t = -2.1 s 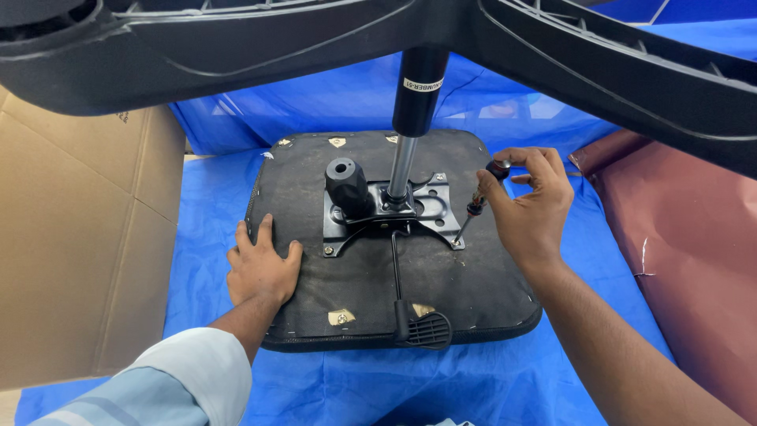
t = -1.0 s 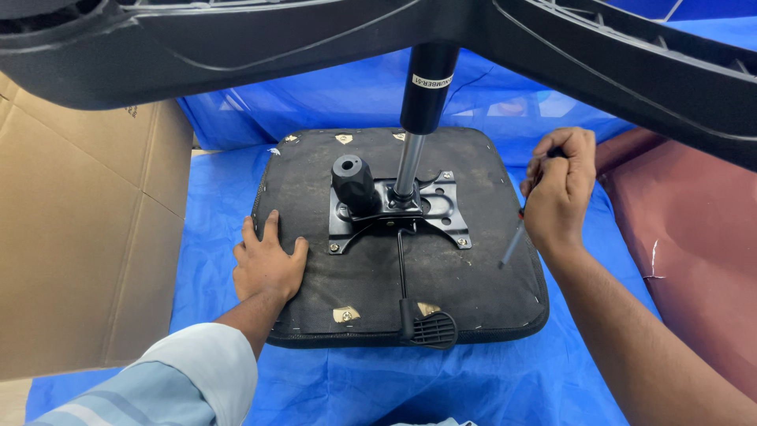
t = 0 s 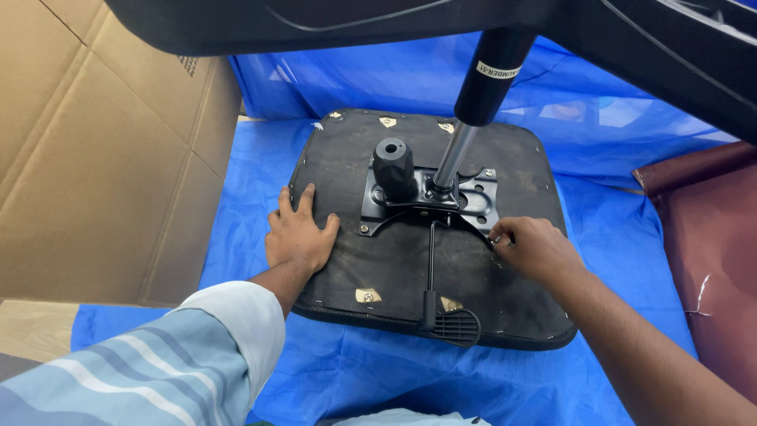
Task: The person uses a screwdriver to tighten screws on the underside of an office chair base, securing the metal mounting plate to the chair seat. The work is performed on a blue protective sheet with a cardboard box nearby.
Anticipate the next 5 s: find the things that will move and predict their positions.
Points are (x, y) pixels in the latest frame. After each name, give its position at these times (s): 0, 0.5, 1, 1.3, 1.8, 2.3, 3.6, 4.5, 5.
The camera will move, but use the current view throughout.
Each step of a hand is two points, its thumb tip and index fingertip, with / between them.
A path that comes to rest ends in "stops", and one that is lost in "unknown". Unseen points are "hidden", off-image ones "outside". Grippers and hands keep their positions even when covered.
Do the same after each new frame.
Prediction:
screwdriver with black and red handle: (506, 239) (503, 226) (499, 228) (499, 230) (501, 229) hidden hidden hidden (561, 238)

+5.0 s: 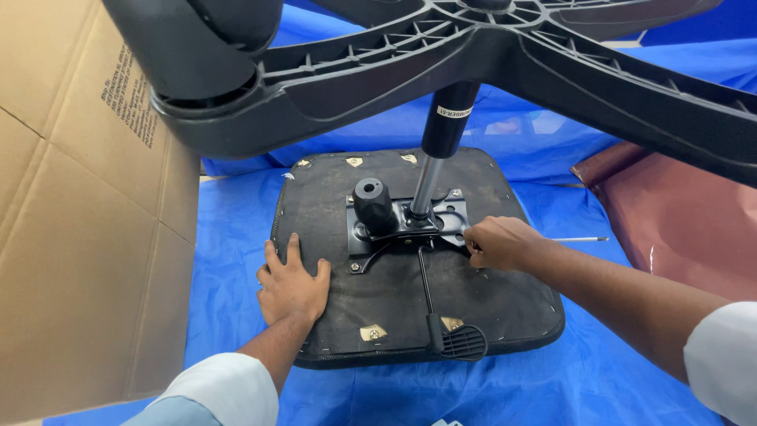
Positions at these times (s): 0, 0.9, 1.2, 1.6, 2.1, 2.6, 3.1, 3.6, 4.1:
screwdriver with black and red handle: (538, 241) (492, 242) (496, 244) (540, 250) (534, 235) (530, 239) (535, 247) (497, 233) (477, 257)
metal screw: hidden (476, 256) (476, 255) (475, 252) hidden hidden hidden (480, 245) (451, 273)
right hand: (477, 261)/(483, 255) (481, 262)/(487, 259) (479, 259)/(481, 250) (479, 259)/(479, 254) (482, 261)/(486, 252) (481, 262)/(483, 253) (482, 262)/(479, 253) (493, 249)/(493, 244) (458, 273)/(460, 257)

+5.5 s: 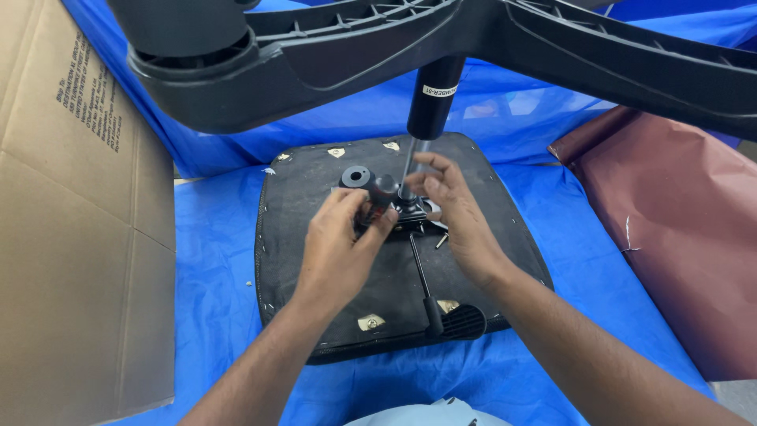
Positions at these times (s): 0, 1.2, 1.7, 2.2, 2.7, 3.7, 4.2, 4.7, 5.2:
screwdriver with black and red handle: (378, 201) (334, 208) (340, 203) hidden hidden hidden hidden hidden hidden
left hand: (393, 210)/(382, 210) (352, 217)/(334, 208) (340, 202)/(330, 186) (340, 192)/(314, 186) (347, 186)/(329, 195) (343, 189)/(326, 193) (358, 184)/(341, 191) (351, 179)/(337, 180) (354, 187)/(340, 188)
right hand: (434, 186)/(420, 163) (414, 273)/(428, 235) (411, 261)/(429, 218) (397, 281)/(395, 230) (391, 275)/(381, 234) (354, 263)/(354, 253) stops

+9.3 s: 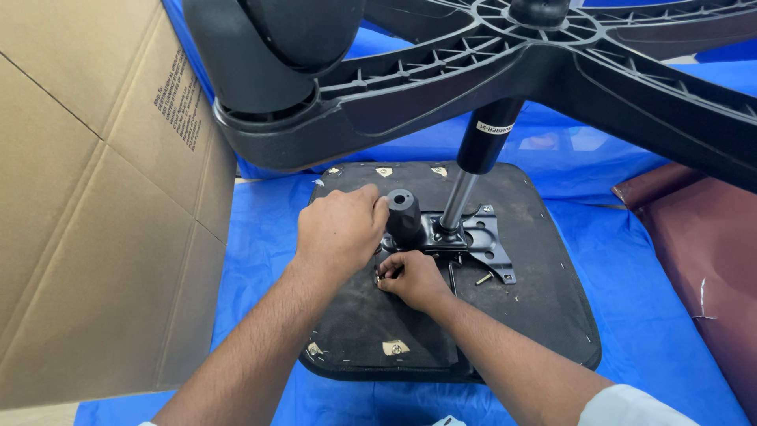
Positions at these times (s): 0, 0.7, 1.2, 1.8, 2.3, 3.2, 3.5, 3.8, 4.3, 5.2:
left hand: (379, 202)/(366, 213) (385, 201)/(369, 209) (383, 201)/(372, 204) (378, 198)/(366, 208) (377, 206)/(363, 213) (387, 200)/(371, 209) (387, 197)/(368, 202) (393, 194)/(373, 200) (386, 198)/(373, 205) (385, 206)/(372, 212)

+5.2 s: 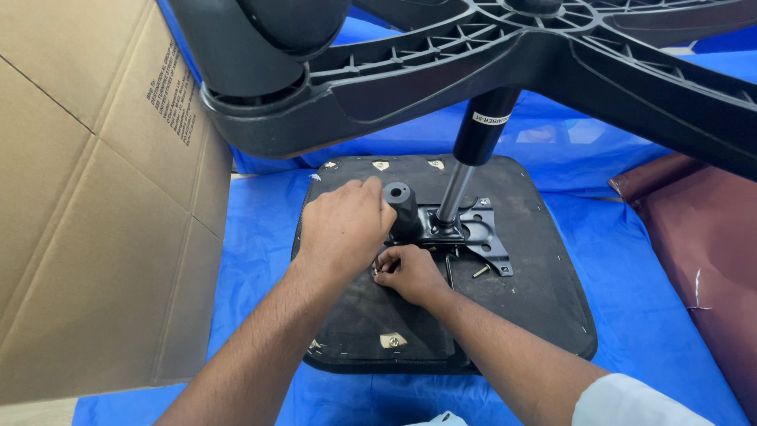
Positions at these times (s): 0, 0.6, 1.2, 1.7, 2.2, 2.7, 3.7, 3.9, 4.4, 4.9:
screwdriver with black and red handle: hidden (395, 207) (376, 210) (367, 213) (380, 214) hidden hidden hidden hidden hidden
left hand: (382, 199)/(370, 206) (403, 207)/(406, 182) (378, 192)/(387, 178) (377, 198)/(380, 193) (392, 205)/(375, 197) (383, 196)/(371, 210) (400, 211)/(386, 208) (404, 205)/(387, 211) (393, 199)/(377, 202) (394, 192)/(377, 193)

